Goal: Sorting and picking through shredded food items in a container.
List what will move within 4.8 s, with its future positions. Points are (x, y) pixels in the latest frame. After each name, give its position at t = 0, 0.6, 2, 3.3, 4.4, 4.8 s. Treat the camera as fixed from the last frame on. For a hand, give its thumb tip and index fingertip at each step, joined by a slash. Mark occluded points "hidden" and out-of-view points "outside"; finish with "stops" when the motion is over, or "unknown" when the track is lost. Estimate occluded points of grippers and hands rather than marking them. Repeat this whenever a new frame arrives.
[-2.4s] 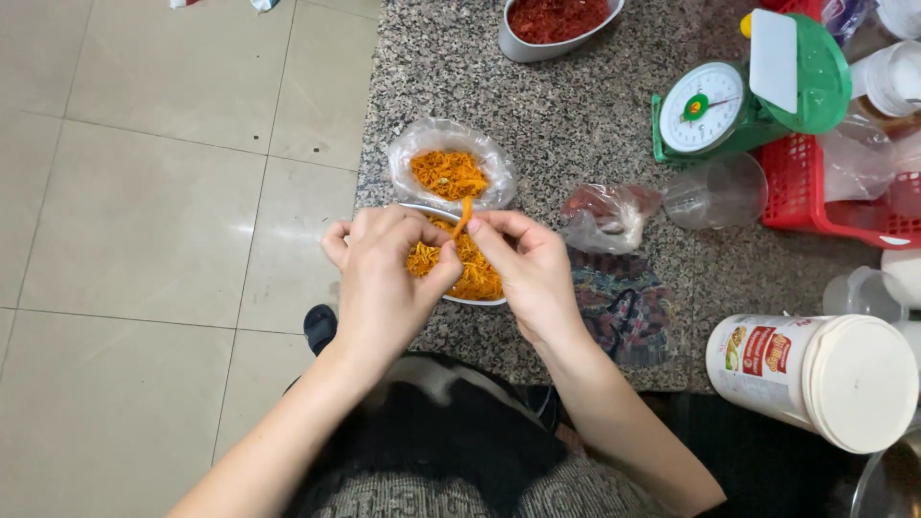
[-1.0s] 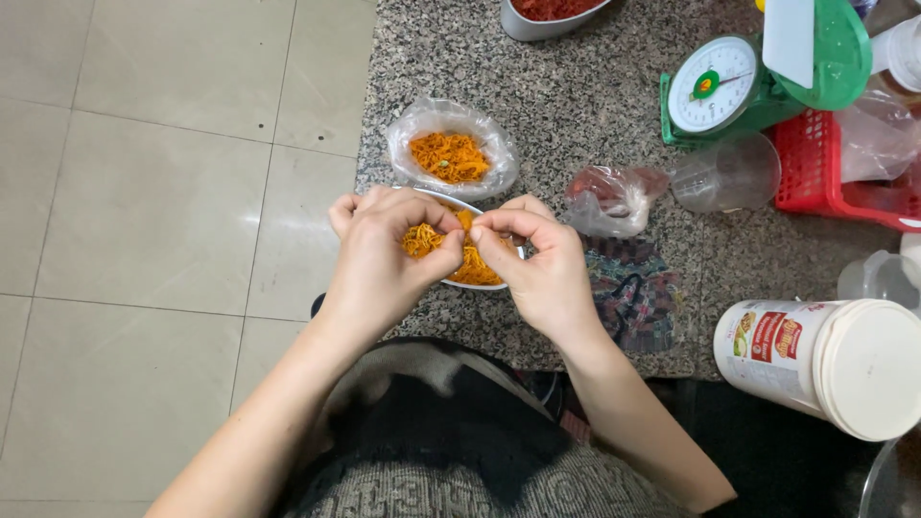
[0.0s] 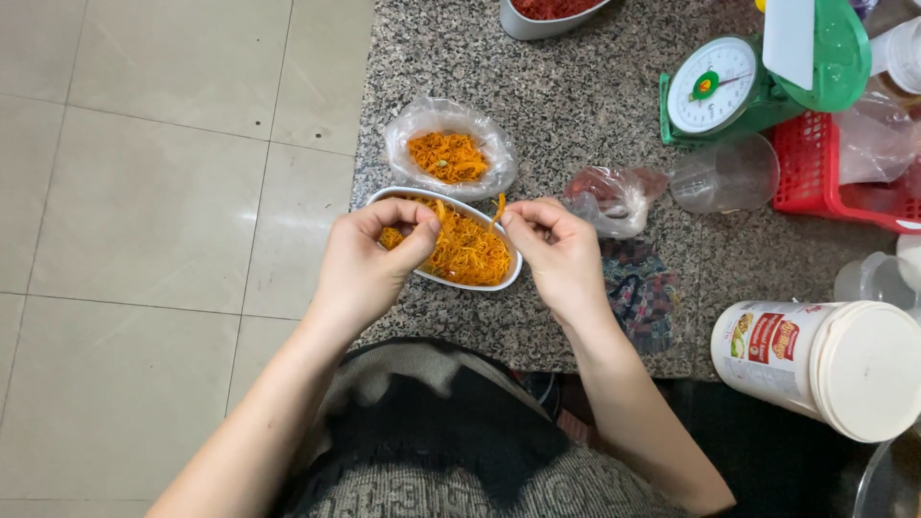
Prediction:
orange shredded food strip: (439, 214) (419, 222) (437, 224) (445, 223) (452, 227) (458, 228)
left hand: (435, 225)/(435, 227) (420, 227)/(423, 230) (429, 237)/(427, 232) (435, 234)/(428, 227) (444, 240)/(435, 235) (446, 242)/(442, 234)
right hand: (509, 220)/(504, 217) (464, 174)/(470, 172) (452, 234)/(450, 228) (458, 235)/(456, 228) (465, 239)/(463, 231) (469, 236)/(468, 233)

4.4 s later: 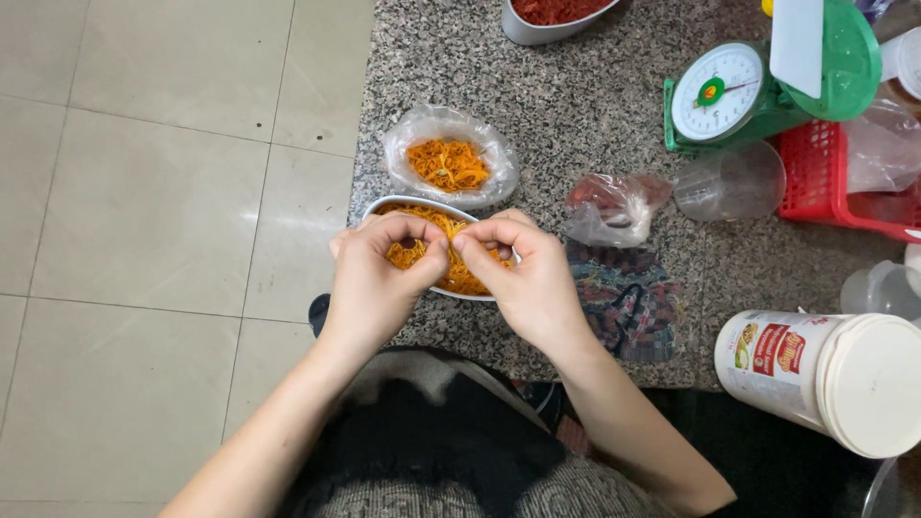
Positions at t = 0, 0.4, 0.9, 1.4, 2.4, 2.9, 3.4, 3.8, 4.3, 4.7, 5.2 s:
orange shredded food strip: (450, 236) (457, 237) (466, 227) (462, 237) (465, 235) (465, 236) (467, 237) (471, 232) (501, 222) (473, 234) (464, 233)
left hand: (443, 249)/(434, 244) (445, 252)/(441, 243) (440, 245)/(440, 244) (449, 255)/(446, 247) (448, 249)/(448, 247) (455, 252)/(446, 245) (457, 253)/(452, 244) (451, 243)/(453, 243) (411, 218)/(415, 224) (429, 242)/(423, 231) (433, 242)/(418, 244)
right hand: (464, 248)/(462, 240) (468, 245)/(467, 242) (490, 233)/(489, 230) (472, 253)/(470, 245) (480, 243)/(482, 236) (475, 253)/(474, 245) (477, 250)/(477, 245) (488, 242)/(490, 237) (510, 229)/(508, 224) (484, 244)/(485, 231) (479, 241)/(483, 229)

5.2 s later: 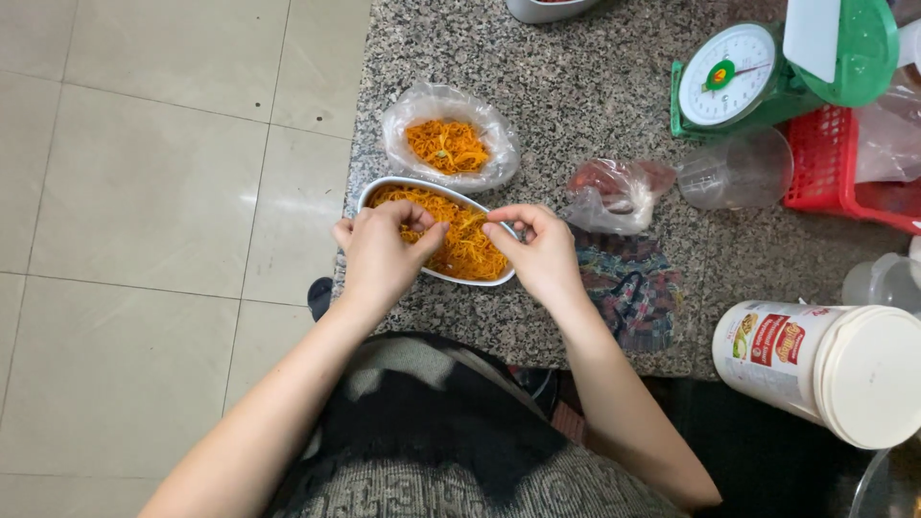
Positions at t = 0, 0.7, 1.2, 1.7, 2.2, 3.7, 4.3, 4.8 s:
orange shredded food strip: hidden hidden (469, 158) (464, 196) (459, 210) (471, 211) (475, 216) (470, 207)
left hand: (442, 230)/(426, 232) (434, 241)/(423, 235) (429, 234)/(421, 228) (457, 222)/(451, 211) (457, 228)/(446, 223) (465, 232)/(456, 221) (469, 231)/(453, 222) (455, 220)/(452, 214)
right hand: (489, 230)/(493, 218) (457, 164)/(463, 155) (459, 162)/(463, 155) (480, 213)/(469, 211) (471, 231)/(468, 228) (488, 227)/(485, 219) (484, 223)/(488, 213) (519, 207)/(517, 203)

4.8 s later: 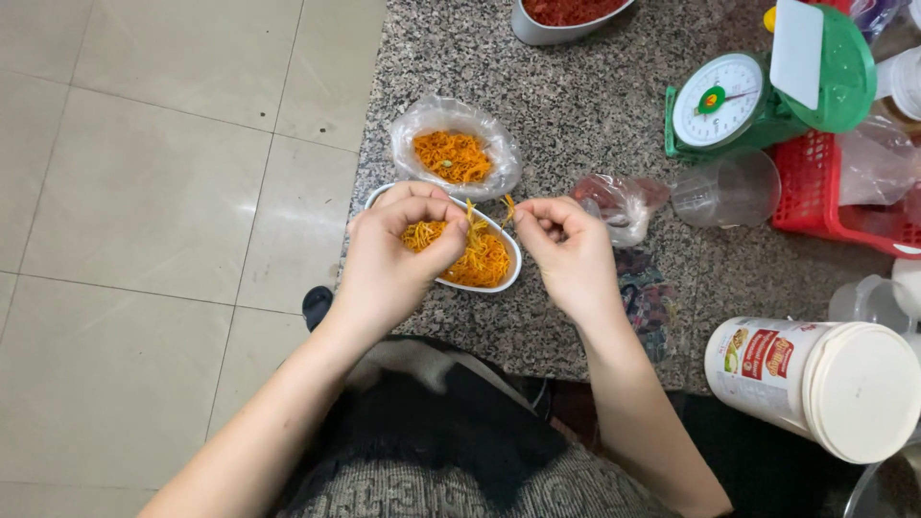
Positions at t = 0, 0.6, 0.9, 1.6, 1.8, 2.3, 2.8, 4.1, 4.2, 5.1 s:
orange shredded food strip: (472, 217) (503, 214) (492, 215) (480, 215) (482, 218) (486, 216) (486, 223) (472, 233) hidden hidden
left hand: (459, 229)/(455, 223) (464, 228)/(465, 218) (486, 240)/(475, 233) (472, 236)/(465, 232) (477, 241)/(463, 238) (484, 242)/(471, 237) (467, 233)/(461, 229) (428, 254)/(420, 243) (426, 253)/(418, 242) (424, 260)/(419, 258)
right hand: (518, 219)/(516, 215) (514, 224)/(509, 220) (503, 229)/(500, 226) (492, 237)/(490, 228) (493, 239)/(494, 229) (495, 234)/(493, 228) (505, 223)/(504, 220) (482, 233)/(487, 227) (489, 221)/(492, 213) (481, 177)/(491, 171)

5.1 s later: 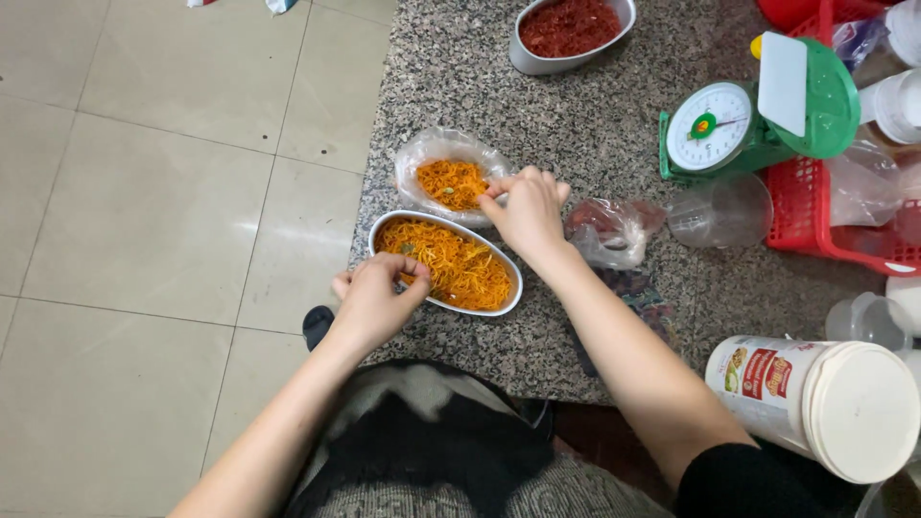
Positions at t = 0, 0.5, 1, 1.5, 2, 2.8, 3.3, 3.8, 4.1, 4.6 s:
orange shredded food strip: (482, 191) (462, 230) (461, 251) (475, 262) (492, 247) (477, 263) (474, 267) (474, 264) (471, 262) (451, 253)
left hand: (426, 284)/(421, 282) (447, 247)/(446, 241) (448, 249)/(443, 239) (452, 261)/(445, 250) (451, 259)/(452, 226) (462, 265)/(468, 264) (465, 275)/(464, 277) (461, 278)/(463, 282) (458, 282)/(459, 281) (439, 267)/(438, 269)
right hand: (483, 202)/(492, 196) (477, 246)/(469, 242) (477, 264)/(470, 260) (485, 269)/(483, 270) (509, 265)/(500, 262) (484, 281)/(490, 270) (489, 274)/(495, 267) (498, 264)/(504, 262) (516, 254)/(523, 250) (524, 260)/(528, 253)

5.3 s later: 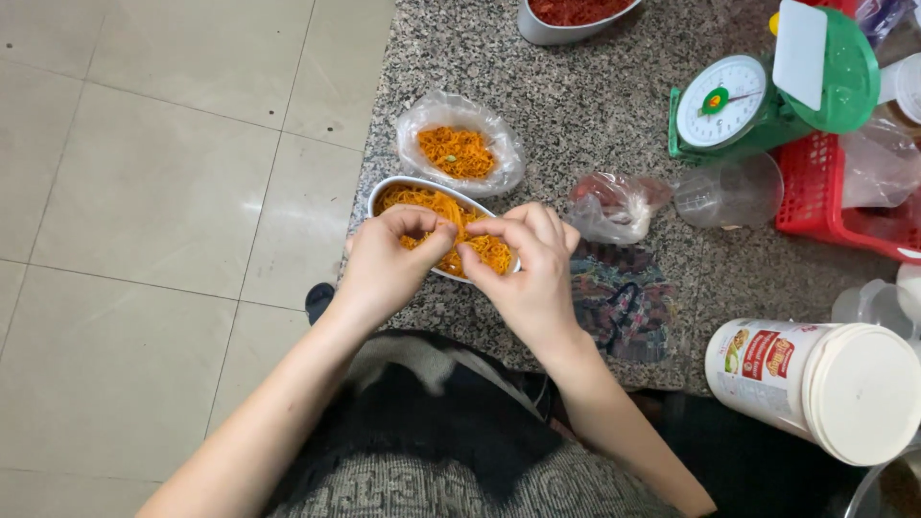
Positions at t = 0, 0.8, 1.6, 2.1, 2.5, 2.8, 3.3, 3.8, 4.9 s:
orange shredded food strip: (458, 223) (481, 216) hidden hidden hidden hidden hidden hidden hidden
orange shredded food strip: hidden hidden hidden (446, 216) (454, 222) (473, 213) (472, 214) (467, 212) (480, 214)
left hand: (449, 232)/(441, 233) (441, 231)/(432, 224) (413, 216)/(409, 209) (441, 235)/(426, 225) (448, 240)/(429, 230) (453, 244)/(439, 224) (454, 230)/(441, 222) (452, 226)/(440, 217) (448, 229)/(447, 232)
right hand: (464, 254)/(473, 233) (507, 223)/(514, 217) (475, 187)/(487, 175) (458, 221)/(456, 216) (460, 226)/(462, 220) (472, 223)/(465, 219) (471, 226)/(467, 222) (470, 221)/(468, 213) (498, 214)/(497, 211)

